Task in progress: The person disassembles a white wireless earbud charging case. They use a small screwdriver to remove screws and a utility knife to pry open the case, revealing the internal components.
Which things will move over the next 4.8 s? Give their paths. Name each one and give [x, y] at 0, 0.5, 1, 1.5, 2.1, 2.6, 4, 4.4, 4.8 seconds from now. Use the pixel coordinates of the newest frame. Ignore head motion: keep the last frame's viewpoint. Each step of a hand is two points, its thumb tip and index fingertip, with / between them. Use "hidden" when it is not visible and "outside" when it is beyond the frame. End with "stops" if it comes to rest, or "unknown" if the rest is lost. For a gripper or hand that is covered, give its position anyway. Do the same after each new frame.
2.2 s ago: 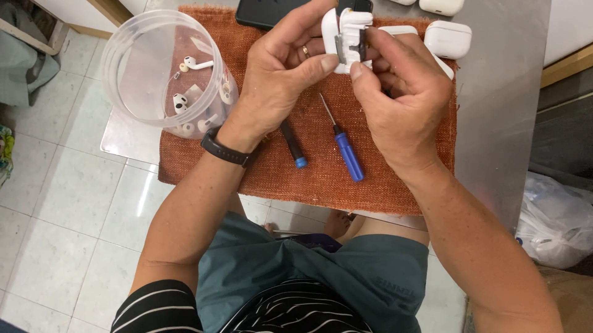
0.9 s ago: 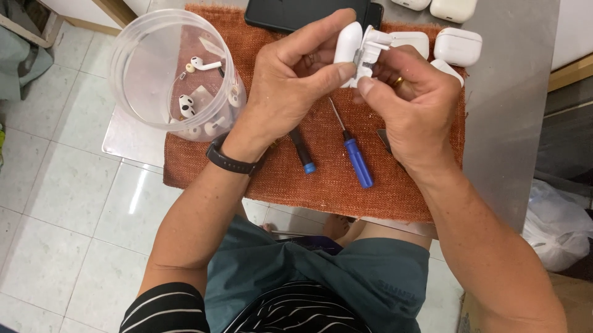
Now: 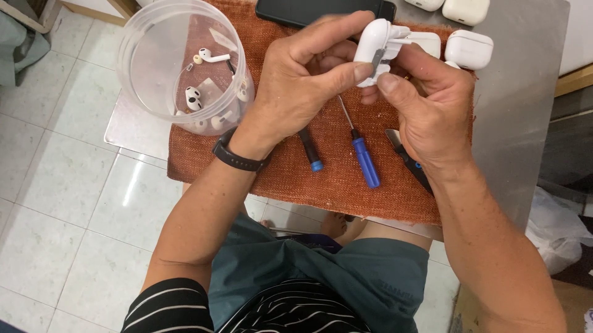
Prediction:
white partly disassembled earbud charging case: [380, 50] [379, 53] [376, 58] [372, 60] [369, 64] [380, 65] stops
left hand: [369, 69]/[369, 16] [365, 70]/[370, 18] [363, 56]/[376, 36] [365, 57]/[352, 73] [361, 53]/[370, 57] [373, 63]/[382, 53] [362, 63]/[385, 49] [359, 61]/[379, 69] [358, 61]/[381, 61]
right hand: [381, 73]/[372, 59] [377, 76]/[373, 56] [378, 76]/[374, 51] [378, 75]/[372, 57] [379, 71]/[380, 35] [403, 52]/[382, 67] [410, 57]/[394, 61] [405, 54]/[395, 64] [403, 56]/[395, 62]

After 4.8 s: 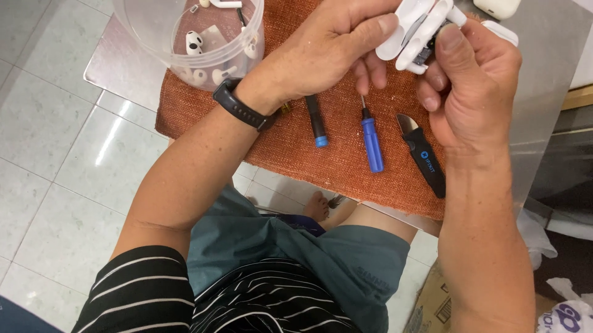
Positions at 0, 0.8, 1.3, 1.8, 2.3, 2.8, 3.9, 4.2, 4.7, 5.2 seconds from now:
white partly disassembled earbud charging case: [420, 32] [421, 30] [423, 30] [430, 31] [426, 30] [430, 30] [428, 28] [428, 25] [429, 17] [413, 18]
left hand: [395, 25]/[417, 31] [402, 34]/outside [404, 51]/outside [401, 39]/outside [403, 44]/outside [399, 35]/outside [395, 29]/outside [404, 46]/outside [405, 38]/outside [402, 45]/outside
right hand: [445, 27]/[429, 36] [441, 28]/[435, 48] [441, 25]/[436, 47] [460, 25]/[437, 30] [451, 24]/[435, 32] [460, 23]/[435, 29] [458, 23]/[437, 28] [441, 28]/[428, 41] [422, 36]/[445, 3] [410, 36]/[429, 6]

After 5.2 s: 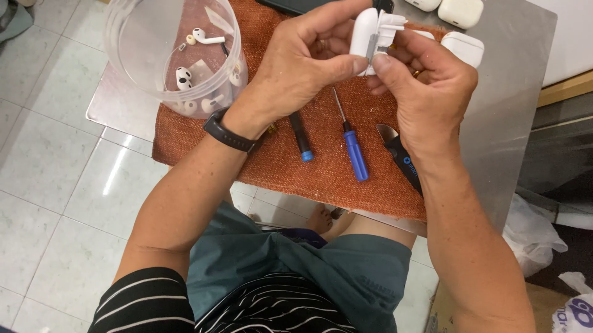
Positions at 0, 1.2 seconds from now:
right hand: [374, 55]/[387, 28] [378, 57]/[377, 46]

